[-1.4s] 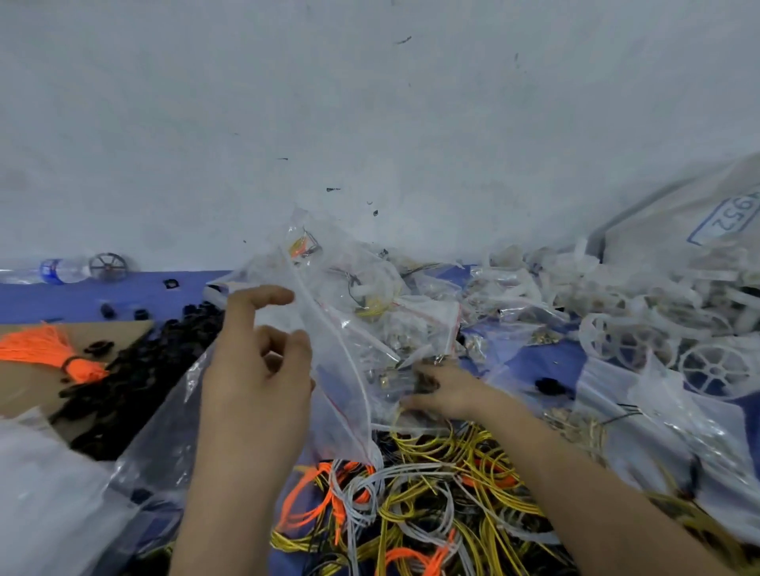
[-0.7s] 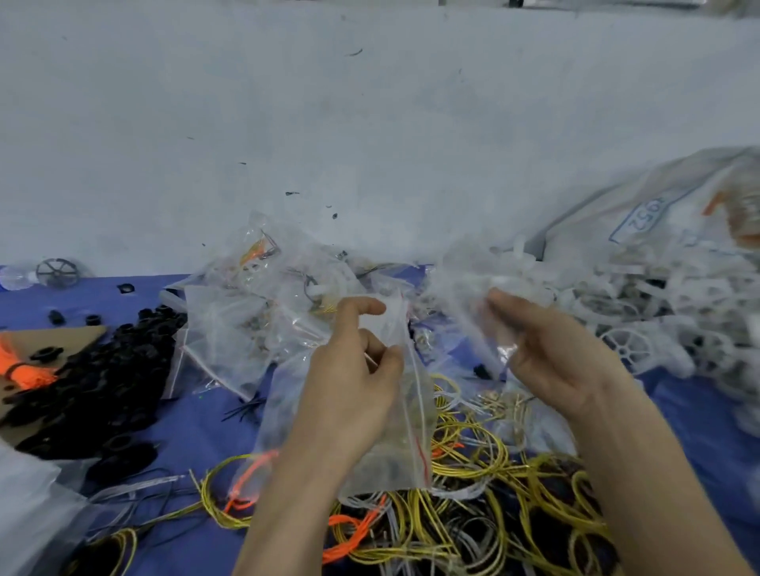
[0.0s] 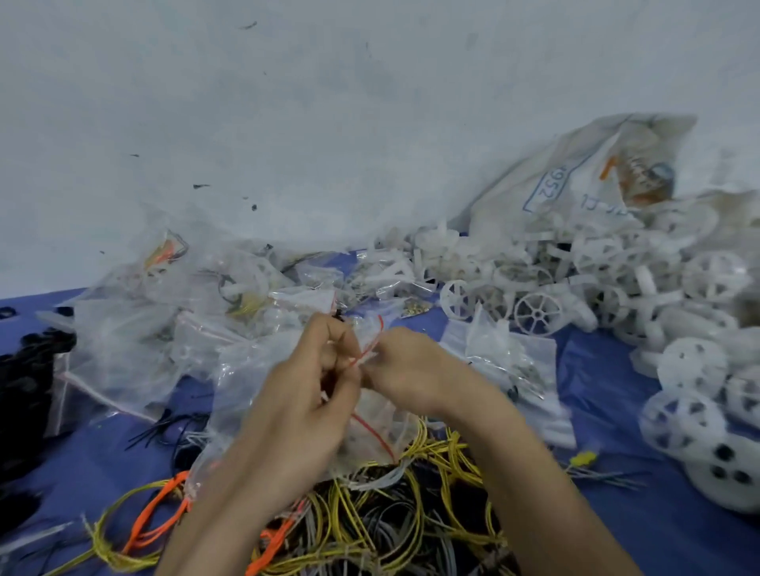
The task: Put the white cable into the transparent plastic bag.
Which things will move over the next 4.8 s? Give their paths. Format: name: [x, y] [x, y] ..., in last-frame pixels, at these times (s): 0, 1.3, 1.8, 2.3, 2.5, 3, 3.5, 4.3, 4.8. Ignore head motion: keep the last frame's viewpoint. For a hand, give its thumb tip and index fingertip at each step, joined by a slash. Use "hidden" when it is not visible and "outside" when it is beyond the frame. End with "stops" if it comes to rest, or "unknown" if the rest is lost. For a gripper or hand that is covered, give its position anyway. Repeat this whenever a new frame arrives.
clear zip bag with red seal: [350, 422] hidden hidden [348, 385] [354, 386] [331, 427] [321, 420] [371, 399] [397, 391]
white plastic spoked wheels: hidden [657, 329] [665, 315] [641, 266] [562, 230] [373, 327] [380, 376] [397, 362] [376, 375]
right hand: [345, 375]/[356, 389] [642, 326]/[618, 317] [670, 323]/[661, 339] [650, 284]/[629, 289] [588, 225]/[564, 242] [373, 311]/[339, 330] [377, 352]/[353, 357] [401, 328]/[389, 346] [385, 333]/[388, 318]

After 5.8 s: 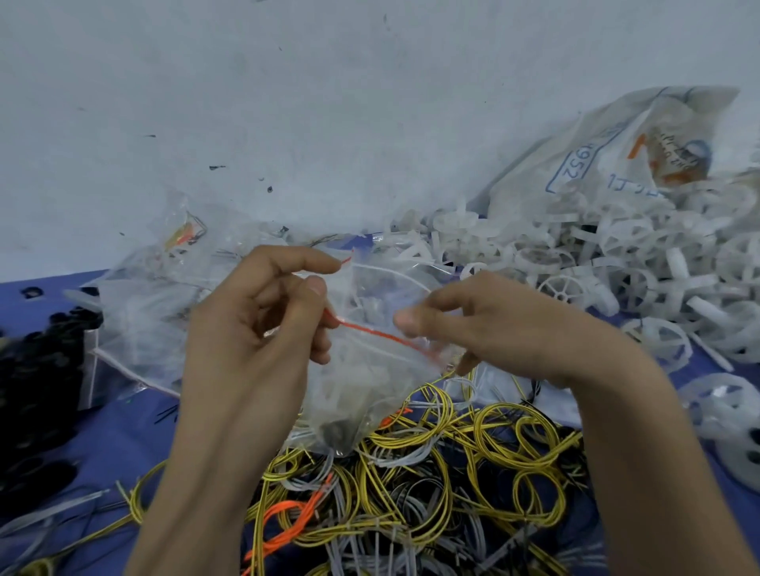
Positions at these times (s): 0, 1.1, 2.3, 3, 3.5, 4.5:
clear zip bag with red seal: [362, 356] [354, 344] [399, 266] [413, 227] [350, 259] [379, 320]
small clear packet of hardware: hidden hidden [370, 349] [401, 328] [384, 362] hidden
white plastic spoked wheels: [350, 386] [389, 391] [441, 313] [427, 287] [380, 294] [377, 359]
left hand: [329, 275]/[352, 268] [219, 251]/[266, 261] [326, 302]/[362, 320] [345, 320]/[363, 281] [371, 329]/[358, 323] [431, 450]/[443, 411]
right hand: [382, 319]/[399, 344] [370, 337]/[347, 343] [456, 269]/[420, 239] [451, 248]/[425, 242] [405, 257]/[393, 239] [391, 278]/[396, 279]

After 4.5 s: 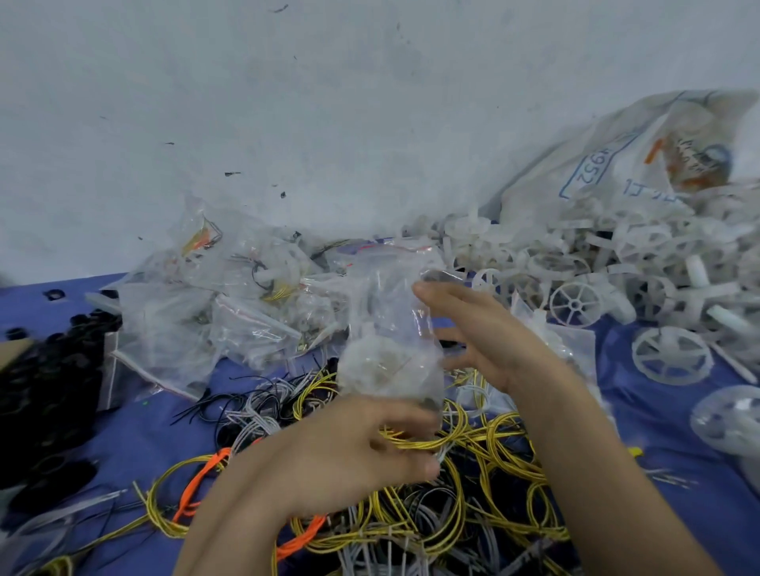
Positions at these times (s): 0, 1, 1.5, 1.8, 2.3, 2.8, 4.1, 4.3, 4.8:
clear zip bag with red seal: [392, 327] [349, 360] [299, 377] [262, 391] [181, 420] [206, 419] [258, 467] [264, 491] [282, 475]
white plastic spoked wheels: [389, 366] [351, 426] [302, 444] [265, 457] [186, 486] [200, 487] [237, 509] [256, 514] [264, 506]
coiled yellow and white cables: hidden hidden hidden [391, 395] [383, 429] [414, 401] [451, 338] [426, 329] [413, 333]
coiled black cable: hidden hidden hidden hidden hidden hidden [418, 317] [397, 336] [396, 347]
left hand: [445, 459]/[457, 420] [309, 328]/[325, 323] unknown
right hand: [405, 285]/[409, 286] [425, 320]/[417, 310] unknown

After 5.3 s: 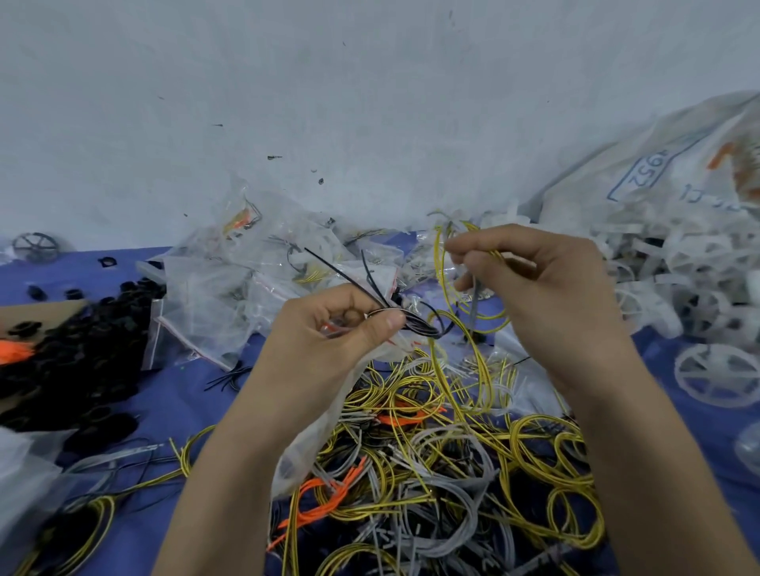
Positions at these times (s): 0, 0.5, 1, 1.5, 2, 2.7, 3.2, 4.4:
clear zip bag with red seal: [315, 428] [306, 419] [307, 422] [293, 404] [285, 396] [327, 430] [324, 433] [368, 466]
white plastic spoked wheels: [293, 466] [286, 458] [284, 464] [270, 451] [258, 450] [280, 489] [272, 487] [314, 526]
coiled yellow and white cables: [465, 273] [506, 234] [432, 298] [515, 288] [496, 241] [432, 213] [380, 254] [320, 514]
coiled black cable: [404, 315] [379, 310] [405, 294] [504, 286] [509, 269] [454, 246] [399, 296] hidden
left hand: [406, 317]/[405, 336] [384, 302]/[376, 324] [392, 310]/[372, 293] [344, 314]/[342, 323] [346, 335]/[329, 349] [412, 352]/[384, 385] [412, 355]/[414, 353] [492, 358]/[430, 386]
right hand: [467, 253]/[444, 248] [523, 240]/[510, 225] [414, 285]/[408, 285] [509, 275]/[508, 241] [516, 266]/[512, 272] [436, 272]/[420, 261] [375, 311]/[366, 302] [385, 389]/[364, 399]

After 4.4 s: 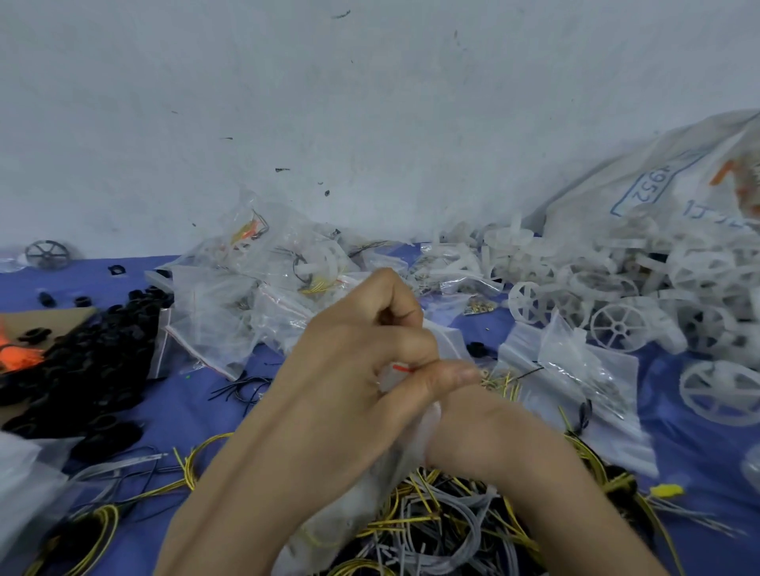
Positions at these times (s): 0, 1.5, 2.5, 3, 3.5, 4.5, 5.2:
clear zip bag with red seal: [374, 481] [454, 348] [465, 381] [463, 382] [463, 385] [468, 404] [461, 400]
white plastic spoked wheels: [321, 540] [434, 394] [443, 402] [442, 404] [445, 407] [444, 420] [437, 422]
coiled yellow and white cables: [327, 528] [443, 384] [443, 382] [442, 383] [458, 391] hidden hidden
coiled black cable: hidden [497, 386] hidden hidden [506, 408] [505, 418] [498, 423]
left hand: [496, 376]/[435, 403] [376, 320]/[385, 274] [433, 343]/[456, 290] [435, 340]/[431, 346] [445, 341]/[441, 351] [452, 378]/[442, 392] [448, 377]/[429, 393]
right hand: [389, 402]/[368, 412] [524, 288]/[529, 249] [417, 336]/[420, 340] [426, 341]/[438, 341] [453, 337]/[452, 341] [439, 381]/[455, 385] [452, 377]/[459, 375]

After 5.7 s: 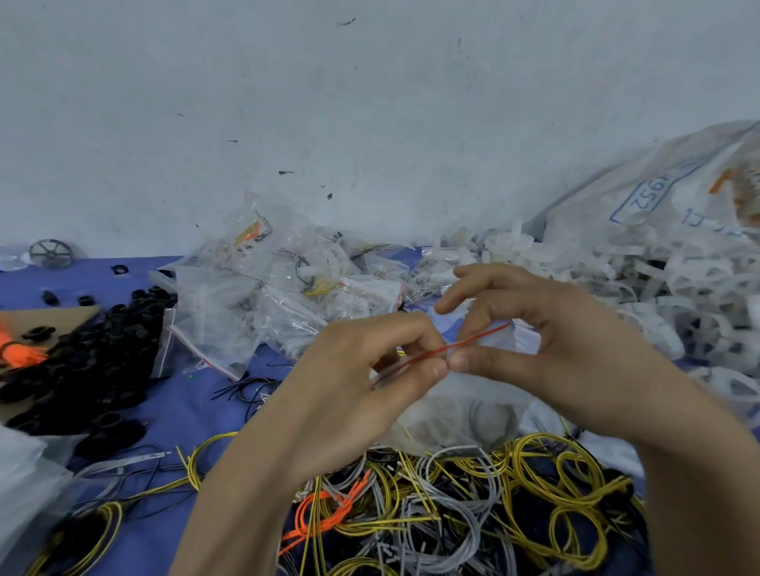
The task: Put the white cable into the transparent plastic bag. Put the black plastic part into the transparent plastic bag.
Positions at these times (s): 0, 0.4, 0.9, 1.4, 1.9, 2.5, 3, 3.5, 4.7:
clear zip bag with red seal: [451, 398] [444, 383] [420, 362] [381, 162] [299, 307] stops
white plastic spoked wheels: [430, 422] [421, 412] [427, 405] [348, 176] hidden hidden hidden hidden hidden
coiled yellow and white cables: hidden [424, 402] [426, 392] [368, 178] [308, 286] stops
coiled black cable: [490, 419] [492, 417] [473, 410] [379, 197] hidden hidden hidden hidden hidden
clear zip bag with red seal: hidden hidden hidden hidden outside outside outside outside [269, 436]
small black plastic part: hidden hidden hidden hidden [109, 441] [109, 441] [109, 441] [146, 403] [352, 349]
left hand: [449, 363]/[444, 378] [418, 347]/[403, 354] [325, 323]/[319, 345] [241, 300]/[261, 304] [14, 467]/outside outside [4, 400]/[1, 395] [143, 415]/[154, 404] [374, 352]/[367, 348]
right hand: [451, 368]/[455, 367] [471, 337]/[490, 343] [440, 413]/[416, 362] [413, 165]/[399, 235] [390, 285]/[356, 289] [394, 286]/[368, 269] [362, 292]/[345, 275] [338, 294]/[322, 286] [343, 313]/[324, 307]

